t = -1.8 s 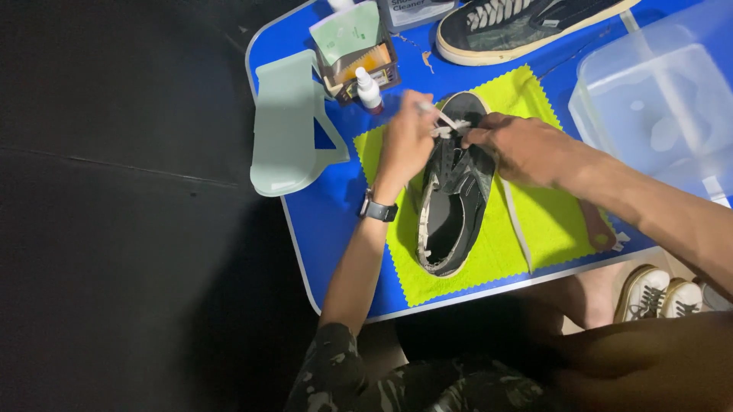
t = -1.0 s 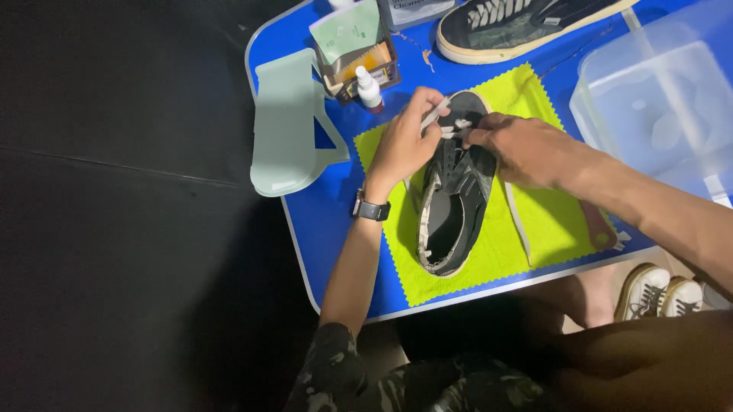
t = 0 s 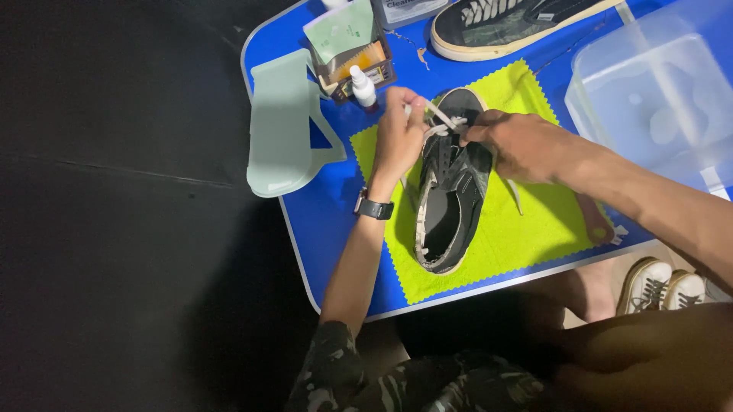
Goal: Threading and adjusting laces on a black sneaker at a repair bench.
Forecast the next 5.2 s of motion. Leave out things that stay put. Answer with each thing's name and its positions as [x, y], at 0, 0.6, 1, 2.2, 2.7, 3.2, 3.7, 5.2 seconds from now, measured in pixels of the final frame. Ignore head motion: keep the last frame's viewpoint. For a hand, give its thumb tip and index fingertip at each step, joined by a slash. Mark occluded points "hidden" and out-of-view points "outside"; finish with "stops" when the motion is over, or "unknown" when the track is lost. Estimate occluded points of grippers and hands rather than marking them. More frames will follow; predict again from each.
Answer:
white shoelace: [441, 119] [454, 120] [446, 114] [453, 122] [447, 128] [440, 117] [429, 137] [439, 125]
left hand: [418, 100]/[416, 98] [442, 127]/[443, 129] [456, 125]/[447, 86] [445, 124]/[444, 121] [440, 126]/[440, 129] [433, 113]/[433, 114] [431, 182]/[428, 187] [439, 135]/[441, 132]
right hand: [504, 161]/[462, 143] [502, 163]/[458, 144] [500, 163]/[458, 140] [496, 163]/[459, 141] [499, 165]/[476, 134] [497, 161]/[482, 134] [465, 148]/[470, 137] [486, 146]/[465, 135]

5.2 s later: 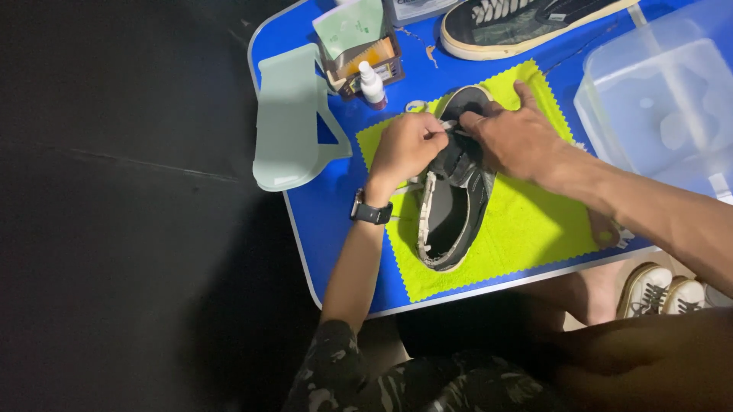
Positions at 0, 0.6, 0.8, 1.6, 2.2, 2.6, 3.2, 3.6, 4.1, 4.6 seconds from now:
right hand: [491, 147]/[470, 135] [490, 155]/[473, 146] [488, 140]/[476, 140] [468, 142]/[462, 131] [470, 158]/[473, 150] [475, 150]/[466, 134] [456, 154]/[479, 156] [468, 147]/[470, 135] [465, 156]/[467, 137] [484, 159]/[472, 146]

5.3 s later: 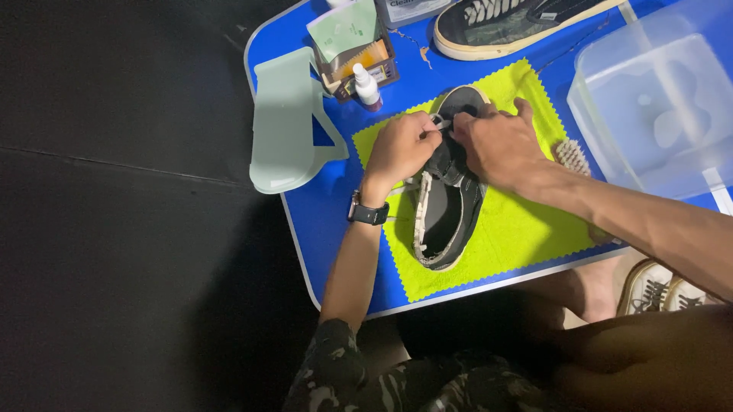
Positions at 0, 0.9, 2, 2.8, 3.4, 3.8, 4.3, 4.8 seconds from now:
white shoelace: [443, 125] [439, 124] [448, 132] [480, 185] [487, 167] [467, 153] [498, 194] [495, 201]
right hand: [464, 139]/[463, 140] [449, 140]/[458, 134] [455, 143]/[461, 145] [449, 149]/[462, 139] [458, 139]/[465, 144] [472, 173]/[484, 170] [460, 144]/[459, 142] [475, 177]/[476, 182]

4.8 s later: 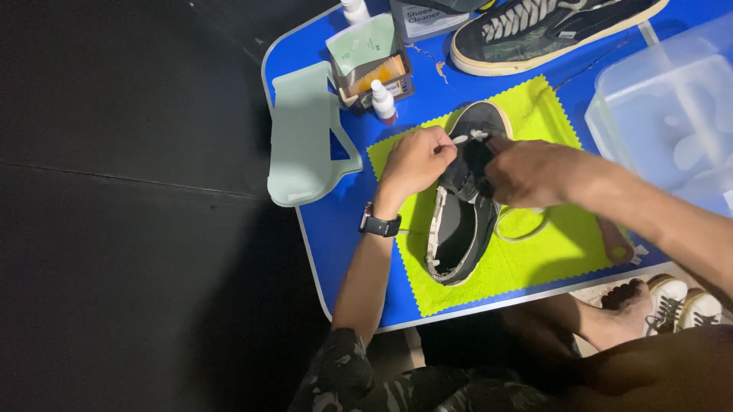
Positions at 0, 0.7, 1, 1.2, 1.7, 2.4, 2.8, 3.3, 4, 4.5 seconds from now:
white shoelace: [512, 217] [520, 207] [520, 200] [520, 198] [520, 208] [521, 210] [515, 202] [514, 201] stops
left hand: [453, 148]/[453, 150] [447, 135]/[461, 127] [470, 145]/[481, 135] [470, 146]/[479, 131] [471, 136]/[475, 131] [471, 141]/[472, 134] [458, 133]/[457, 128] [465, 133]/[466, 132] [451, 128]/[457, 125] [470, 136]/[471, 131]
right hand: [492, 193]/[493, 198] [483, 138]/[478, 137] [493, 140]/[490, 132] [490, 133]/[488, 118] [493, 128]/[487, 129] [510, 153]/[493, 146] [515, 153]/[503, 142] [514, 153]/[503, 144] [506, 163]/[513, 158] [499, 159]/[486, 130]

